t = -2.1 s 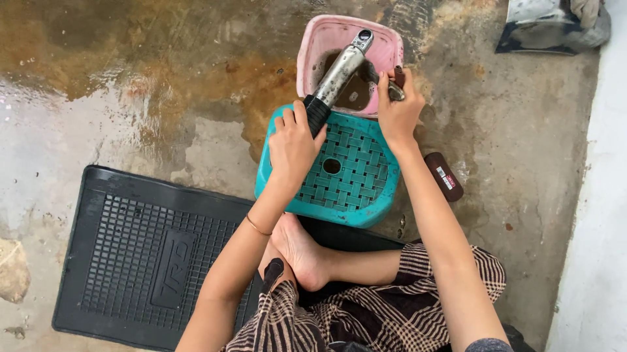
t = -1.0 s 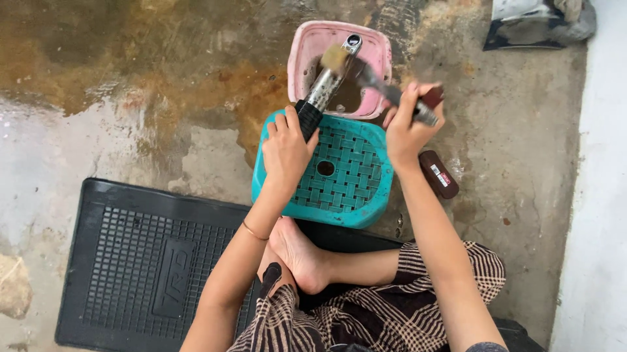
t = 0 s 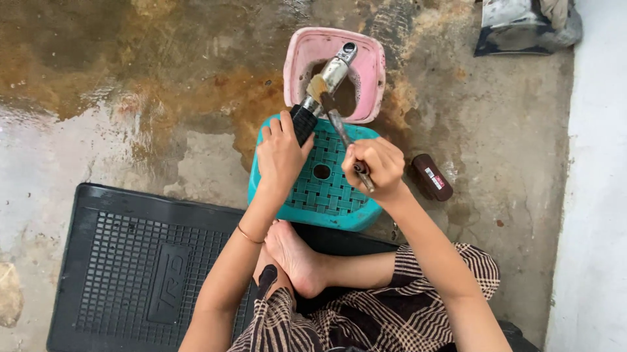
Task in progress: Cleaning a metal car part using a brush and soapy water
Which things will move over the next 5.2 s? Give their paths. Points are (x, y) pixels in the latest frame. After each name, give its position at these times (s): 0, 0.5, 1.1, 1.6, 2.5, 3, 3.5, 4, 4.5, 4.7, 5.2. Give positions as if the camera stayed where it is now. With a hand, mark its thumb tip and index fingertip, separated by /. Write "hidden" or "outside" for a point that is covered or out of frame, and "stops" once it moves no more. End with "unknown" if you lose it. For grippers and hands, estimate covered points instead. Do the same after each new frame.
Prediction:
silver and black shock absorber: (313, 102) (313, 101) (312, 103) (312, 101) (314, 101) (311, 116) (320, 166) (343, 181) (342, 183) (340, 181) (335, 173)
black-handled scrub brush: (340, 130) (329, 135) (342, 117) (345, 115) (372, 99) (373, 107) stops
small reddish-brown sandpaper piece: (360, 168) (340, 181) (345, 162) (338, 162) (395, 91) (439, 123) (403, 153) (332, 184) (368, 165) (362, 167) (343, 174)
left hand: (311, 137)/(282, 114) (312, 136)/(283, 113) (312, 139)/(283, 116) (312, 137)/(281, 115) (313, 135)/(284, 114) (310, 148)/(281, 128) (313, 193)/(289, 173) (327, 213)/(314, 181) (332, 206)/(314, 180) (331, 208)/(314, 181) (326, 202)/(307, 176)
right hand: (351, 148)/(355, 160) (336, 159)/(343, 172) (342, 143)/(348, 146) (337, 143)/(345, 144) (369, 98)/(386, 90) (461, 106)/(438, 100) (404, 159)/(407, 143) (337, 192)/(332, 184) (371, 167)/(369, 164) (365, 171)/(361, 169) (348, 183)/(342, 173)

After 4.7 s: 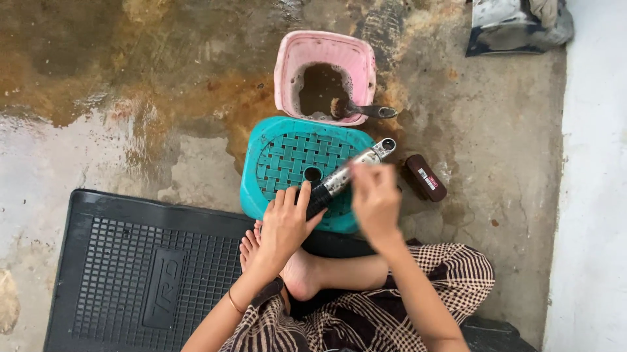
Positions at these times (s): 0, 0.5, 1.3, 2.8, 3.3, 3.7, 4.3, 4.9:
small reddish-brown sandpaper piece: (353, 169) (334, 176) (370, 152) (356, 160) (372, 153) (373, 152) (334, 182) (375, 149)
right hand: (356, 173)/(352, 171) (339, 185)/(333, 176) (374, 159)/(370, 152) (362, 167)/(360, 165) (376, 160)/(374, 154) (377, 159)/(375, 152) (341, 192)/(336, 180) (380, 158)/(378, 147)

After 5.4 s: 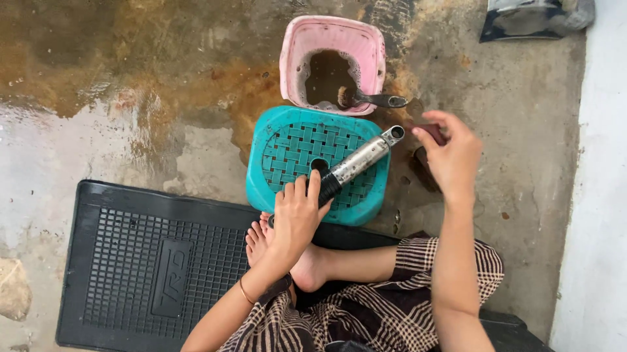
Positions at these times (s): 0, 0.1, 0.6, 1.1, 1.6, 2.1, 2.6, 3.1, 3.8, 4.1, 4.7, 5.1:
small reddish-brown sandpaper piece: (426, 132) (418, 128) (411, 126) (430, 121) (387, 154) (354, 165) (341, 174) (366, 152) (338, 174) (339, 174) (381, 139) (379, 145)
right hand: (413, 129)/(421, 116) (404, 132)/(420, 117) (398, 133)/(408, 120) (416, 124)/(428, 110) (370, 151)/(378, 143) (360, 172)/(350, 164) (346, 182)/(339, 172) (371, 159)/(367, 151) (351, 178)/(344, 167) (349, 181)/(340, 169) (387, 148)/(381, 136) (382, 152)/(378, 142)

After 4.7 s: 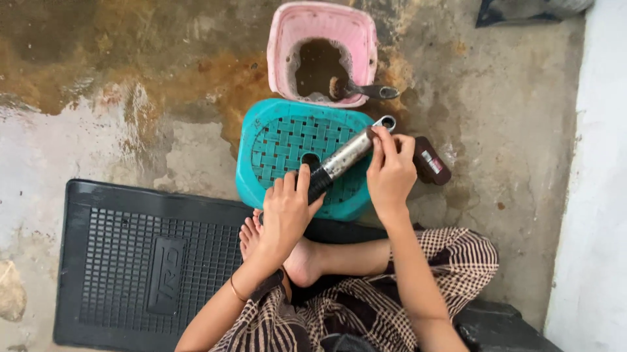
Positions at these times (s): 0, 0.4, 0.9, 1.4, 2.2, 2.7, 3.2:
silver and black shock absorber: (330, 168) (330, 168) (328, 165) (327, 166) (328, 167) (330, 168) (303, 146)
small reddish-brown sandpaper piece: (373, 132) (371, 137) (366, 132) (391, 125) (371, 136) (387, 126) (393, 148)
left hand: (325, 191)/(303, 166) (325, 191)/(303, 166) (323, 194)/(294, 164) (324, 187)/(314, 162) (326, 189)/(315, 162) (325, 190)/(305, 162) (291, 165)/(269, 151)
right hand: (380, 140)/(373, 129) (374, 144)/(370, 135) (371, 141)/(366, 133) (391, 131)/(391, 120) (377, 145)/(375, 135) (395, 131)/(391, 125) (395, 144)/(392, 136)

